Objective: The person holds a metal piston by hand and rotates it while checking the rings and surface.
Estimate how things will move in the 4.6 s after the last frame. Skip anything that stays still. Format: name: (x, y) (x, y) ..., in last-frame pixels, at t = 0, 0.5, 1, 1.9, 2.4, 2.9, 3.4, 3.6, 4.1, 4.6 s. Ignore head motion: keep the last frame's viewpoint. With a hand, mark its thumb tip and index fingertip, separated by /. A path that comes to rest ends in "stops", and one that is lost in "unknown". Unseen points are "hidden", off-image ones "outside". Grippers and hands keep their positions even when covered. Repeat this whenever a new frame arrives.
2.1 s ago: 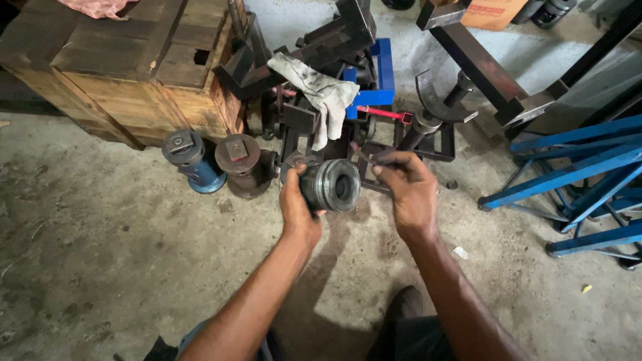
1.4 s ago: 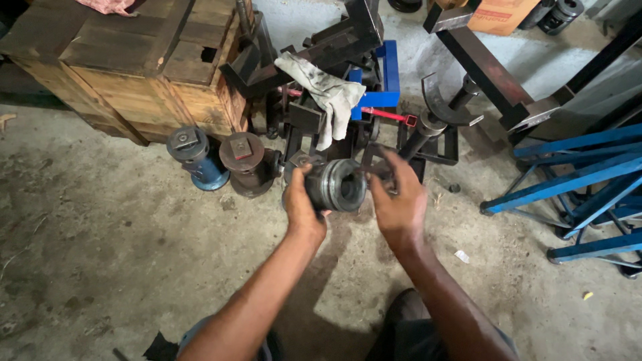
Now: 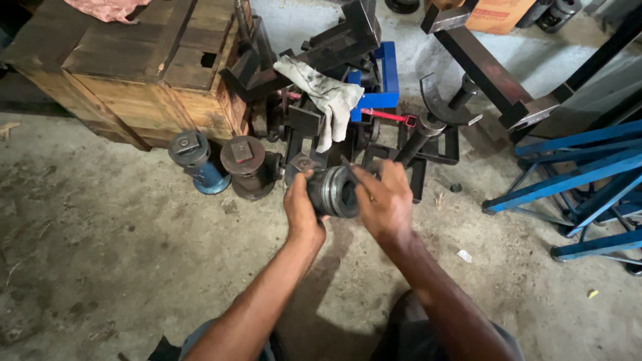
small piece of sandpaper: (347, 163) (346, 173) (357, 169) (351, 163) (346, 182) (351, 166) (347, 184) (350, 161) (351, 169) (369, 178)
right hand: (356, 183)/(352, 169) (351, 195)/(345, 177) (358, 184)/(354, 168) (357, 186)/(354, 170) (348, 198)/(343, 182) (357, 188)/(352, 171) (349, 199)/(344, 182) (358, 187)/(351, 170) (354, 190)/(348, 172) (378, 186)/(369, 176)

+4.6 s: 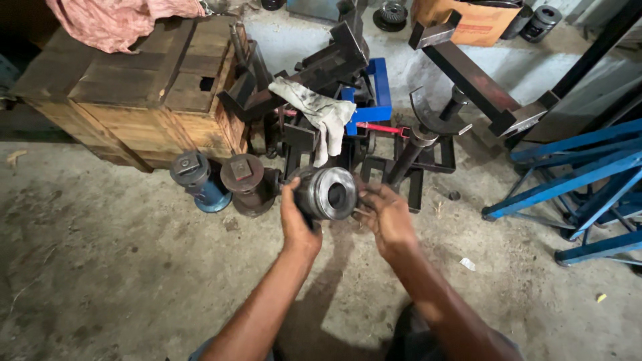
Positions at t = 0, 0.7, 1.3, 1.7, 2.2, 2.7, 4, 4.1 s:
grey metal piston: (326, 194) (351, 195) (336, 208) stops
small piece of sandpaper: (362, 188) (380, 180) (364, 175) (341, 189) (333, 197) (335, 190) (343, 186) (337, 195)
left hand: (293, 181)/(306, 175) (326, 187)/(329, 182) (311, 191)/(321, 187) (308, 193)/(311, 185) stops
right hand: (371, 195)/(362, 186) (391, 181)/(386, 175) (373, 185)/(367, 179) (350, 200)/(347, 190) (335, 211)/(332, 201) (341, 204)/(335, 193) (347, 199)/(345, 192) (338, 209)/(335, 201)

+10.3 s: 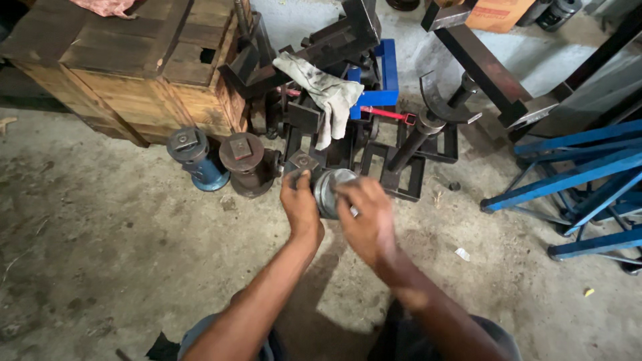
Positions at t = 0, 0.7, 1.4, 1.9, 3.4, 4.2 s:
small piece of sandpaper: (342, 183) (350, 174) (353, 170) (344, 171) (354, 167) (341, 179)
right hand: (344, 190)/(343, 183) (353, 187)/(350, 179) (359, 180)/(356, 173) (349, 183)/(347, 176) (358, 173)/(356, 167) (345, 194)/(342, 185)

